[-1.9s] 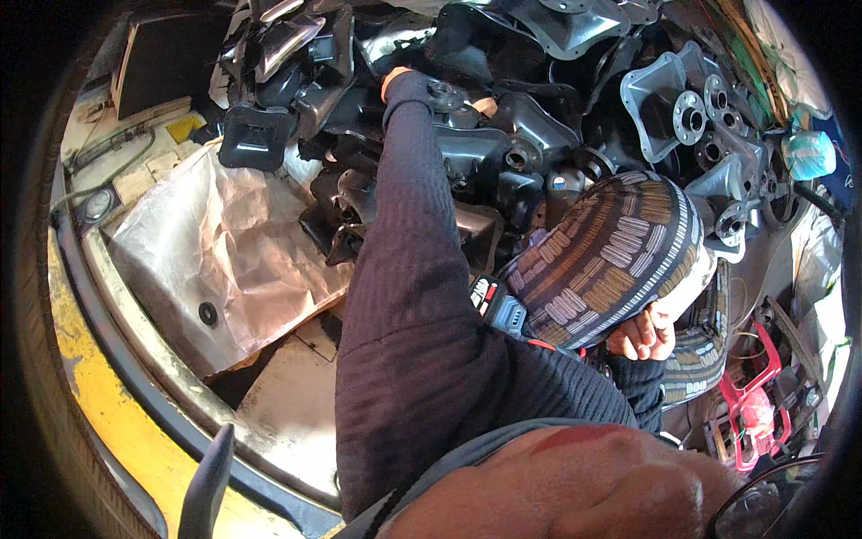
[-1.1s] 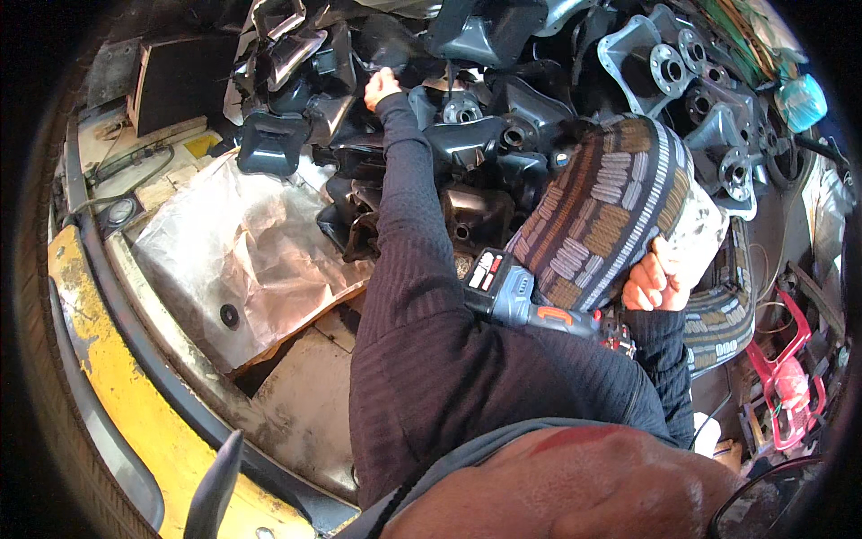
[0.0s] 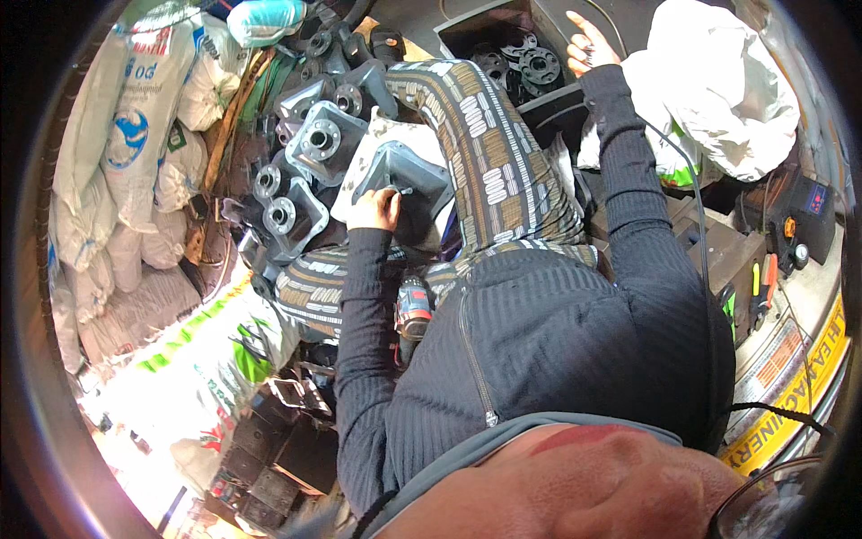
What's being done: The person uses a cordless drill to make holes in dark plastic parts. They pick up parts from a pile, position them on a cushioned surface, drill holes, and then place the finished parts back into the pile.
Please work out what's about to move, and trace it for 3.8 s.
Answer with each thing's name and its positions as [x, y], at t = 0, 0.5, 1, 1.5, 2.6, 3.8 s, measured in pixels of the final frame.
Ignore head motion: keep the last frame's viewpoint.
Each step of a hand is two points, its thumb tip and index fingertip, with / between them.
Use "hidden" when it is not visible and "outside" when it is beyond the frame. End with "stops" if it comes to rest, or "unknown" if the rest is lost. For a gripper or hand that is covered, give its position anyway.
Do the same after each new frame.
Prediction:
blue and red cordless drill: [414, 310] [414, 310] [414, 310] [414, 310] [423, 311] [355, 285]
dark square plastic horn: [404, 189] [406, 189] [391, 200] [398, 205] [397, 196] [397, 196]
round black flange with holes: hidden hidden [532, 66] [381, 203] [388, 193] [388, 193]
handful of silver screws: hidden hidden hidden hidden [436, 189] [432, 211]
left hand: [398, 195]/[392, 191] [387, 202]/[384, 198] [349, 242]/[343, 235] [363, 204]/[365, 189] [427, 341]/[398, 316] [376, 306]/[368, 288]
right hand: [582, 29]/[565, 12] [507, 54]/[501, 60] [516, 35]/[527, 32] [409, 191]/[392, 182] [417, 170]/[398, 177] [407, 200]/[402, 214]

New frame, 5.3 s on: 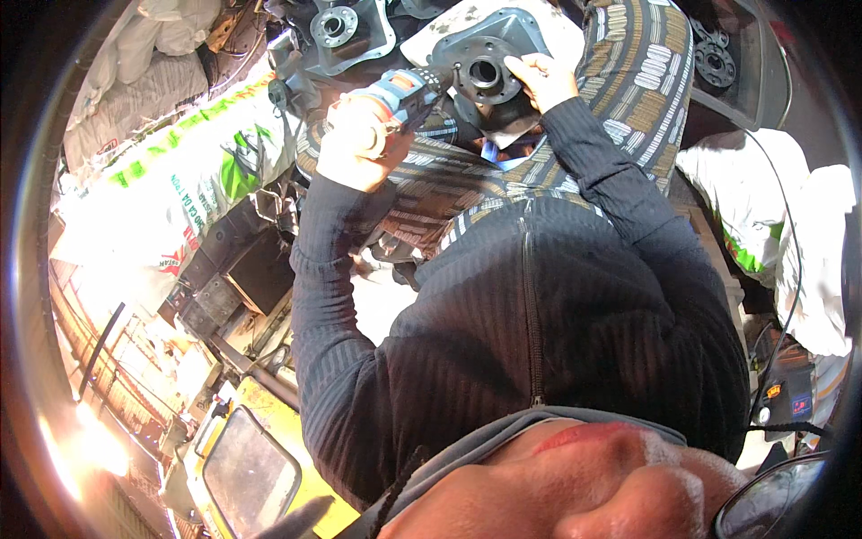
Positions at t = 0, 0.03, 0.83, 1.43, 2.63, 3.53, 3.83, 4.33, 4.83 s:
blue and red cordless drill: [388, 108] [389, 103] [385, 90] [404, 84] [398, 179] [426, 162] [431, 165] [431, 166] [409, 162]
round black flange with holes: [485, 73] [484, 71] [476, 65] [488, 71] [479, 48] stops
left hand: [409, 131]/[400, 97] [408, 129]/[399, 96] [402, 123]/[388, 90] [407, 124]/[397, 99] [424, 202]/[420, 171] [440, 191]/[436, 160] [447, 193]/[442, 161] [440, 191]/[438, 162] [427, 190]/[422, 158]
right hand: [506, 63]/[511, 67] [505, 62]/[510, 66] [495, 54]/[501, 61] [507, 66]/[519, 71] [506, 96]/[488, 79] [510, 88]/[494, 73] [507, 87]/[493, 77] [503, 87]/[491, 81] [499, 95]/[482, 77]

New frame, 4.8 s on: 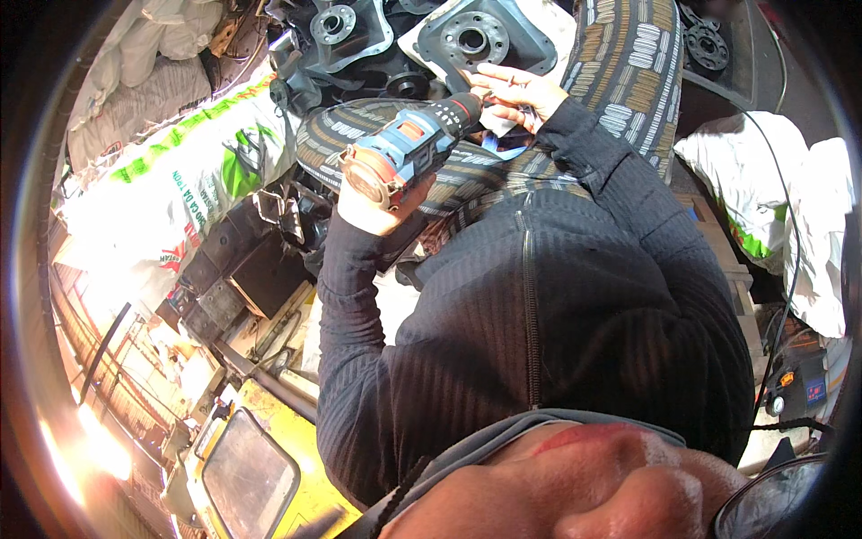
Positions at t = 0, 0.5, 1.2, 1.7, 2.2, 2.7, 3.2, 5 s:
blue and red cordless drill: [407, 148] [391, 122] [404, 116] [409, 110] [421, 95] [371, 59] [388, 82] [443, 192]
round black flange with holes: [474, 40] [474, 40] [474, 43] [474, 43] [473, 47] [473, 48] [474, 48] [495, 42]
handful of silver screws: [521, 112] [528, 96] hidden hidden hidden hidden hidden hidden
left hand: [426, 179]/[421, 146] [409, 152]/[396, 122] [423, 148]/[401, 109] [423, 144]/[402, 118] [414, 139]/[397, 115] [378, 102]/[378, 84] [395, 116]/[394, 94] [513, 66]/[499, 10]
right hand: [496, 86]/[479, 71] [516, 74]/[501, 71] [519, 65]/[509, 62] [509, 52]/[507, 54] [506, 54]/[506, 64] [508, 54]/[507, 58] [509, 49]/[510, 49] [527, 50]/[525, 42]

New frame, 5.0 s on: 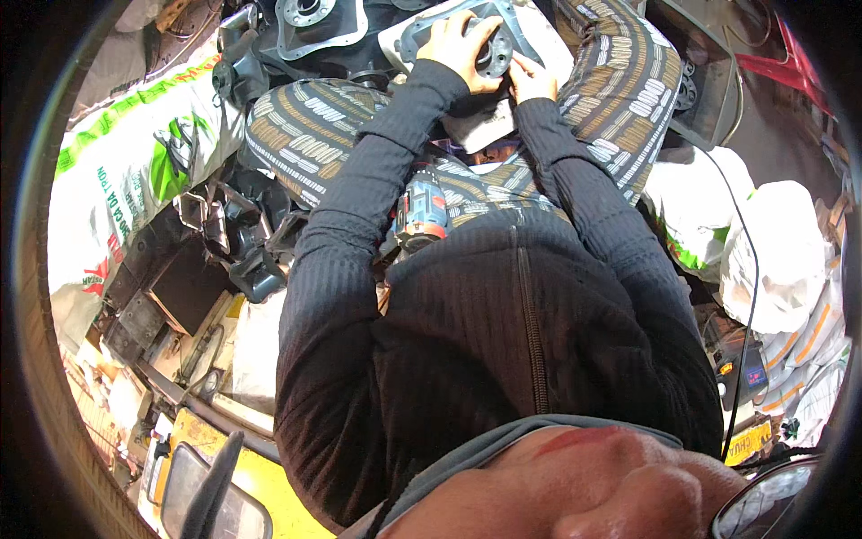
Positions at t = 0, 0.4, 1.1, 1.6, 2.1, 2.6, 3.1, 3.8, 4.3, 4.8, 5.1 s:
blue and red cordless drill: [422, 212] [422, 212] [417, 194] [359, 158] [384, 144] [401, 131] [415, 37] [444, 25] [448, 23] [430, 121] [419, 122]
round black flange with holes: [486, 51] [475, 47] [474, 44] [474, 45] [474, 45] [474, 45] [464, 57] [463, 59] [465, 52] [473, 42] [473, 42]
left hand: [499, 78]/[505, 21] [436, 64]/[414, 17] [410, 212]/[393, 165] [377, 196]/[361, 162] [401, 187]/[389, 142] [402, 169]/[406, 128] [409, 78]/[410, 37] [421, 59]/[412, 39] [427, 61]/[441, 22] [448, 169]/[432, 119] [441, 169]/[424, 120]
right hand: [508, 62]/[507, 54] [521, 53]/[516, 50] [457, 74]/[458, 62] [485, 73]/[491, 65] [483, 106]/[489, 96] [481, 104]/[482, 88] [485, 47]/[487, 54] [482, 50]/[486, 58] [509, 42]/[496, 45] [521, 70]/[498, 45] [503, 94]/[478, 57]

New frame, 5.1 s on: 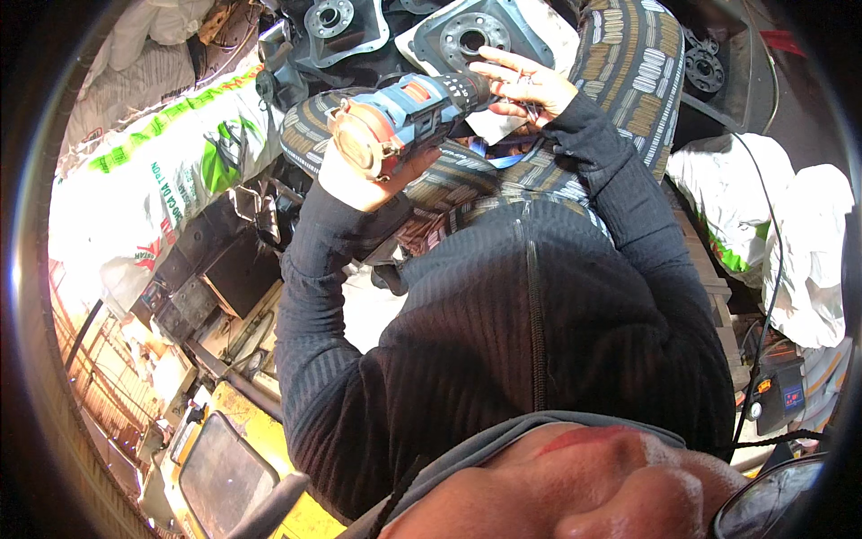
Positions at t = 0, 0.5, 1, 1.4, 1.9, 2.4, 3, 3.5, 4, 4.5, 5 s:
blue and red cordless drill: [404, 119] [383, 132] [384, 127] [415, 77] [444, 77] [455, 68] [436, 91] [420, 153] [414, 153] [399, 115] [413, 97]
handful of silver screws: [531, 108] [531, 118] [532, 106] [526, 100] [520, 93] [515, 86] [535, 94] [530, 106] [522, 114] hidden hidden
left hand: [434, 160]/[418, 117] [408, 173]/[401, 127] [406, 170]/[399, 127] [436, 118]/[427, 79] [441, 117]/[430, 94] [438, 97]/[435, 65] [457, 135]/[448, 95] [441, 187]/[435, 139] [436, 179]/[433, 146] [411, 149]/[403, 111] [405, 146]/[393, 111]
right hand: [505, 87]/[482, 55] [503, 106]/[472, 70] [509, 77]/[486, 64] [515, 64]/[505, 68] [491, 67]/[494, 69] [488, 74]/[491, 77] [527, 63]/[512, 56] [523, 74]/[504, 69] [508, 80]/[490, 78] [520, 67]/[510, 66] [492, 51]/[499, 52]

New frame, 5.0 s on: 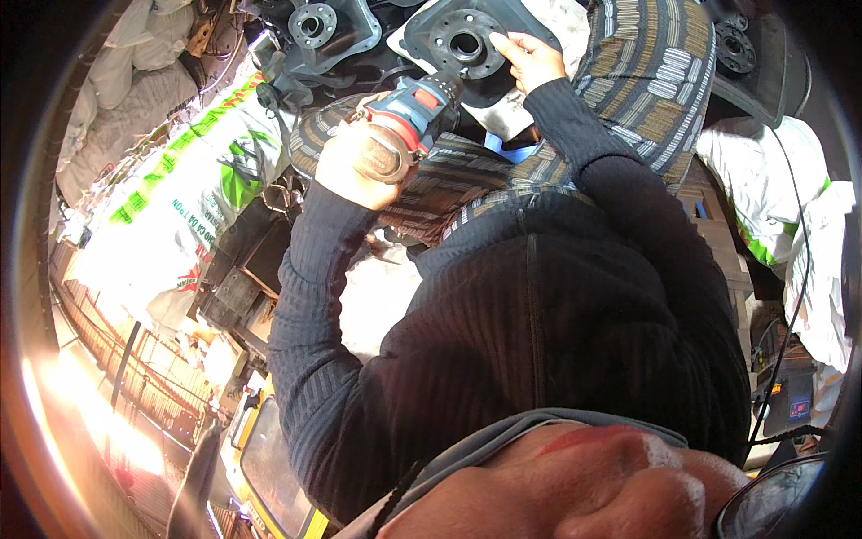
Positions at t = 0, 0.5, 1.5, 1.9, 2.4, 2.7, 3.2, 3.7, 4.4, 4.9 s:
blue and red cordless drill: [408, 121] [418, 120] [444, 214] [444, 214] [444, 214] [444, 214] [444, 214] [444, 214] hidden hidden
dark square plastic horn: [478, 44] [479, 46] [490, 75] [498, 80] [473, 47] [465, 36] [369, 143] [453, 162] [532, 149] [530, 142]
round black flange with holes: [467, 44] [469, 45] [496, 94] [506, 118] [474, 51] [462, 30] [379, 195] [517, 232] [606, 196] [608, 180]
green utility knife: hidden hidden [688, 419] [684, 409] [605, 173] [350, 160] [354, 172] [362, 208] [388, 245] [403, 241]
left hand: [410, 170]/[391, 134] [422, 154]/[417, 110] [537, 258]/[618, 241] [693, 393]/[694, 389] [587, 191]/[642, 112] [338, 152]/[360, 119] [391, 175]/[382, 124] [421, 224]/[381, 159] [397, 246]/[393, 217] [430, 241]/[417, 202]
right hand: [491, 41]/[500, 38] [492, 47]/[499, 43] [535, 112]/[518, 73] [636, 195]/[647, 165] [507, 19]/outside outside [556, 80]/[546, 114] [506, 21]/[512, 12] [539, 58]/[565, 65] [536, 51]/[564, 57]

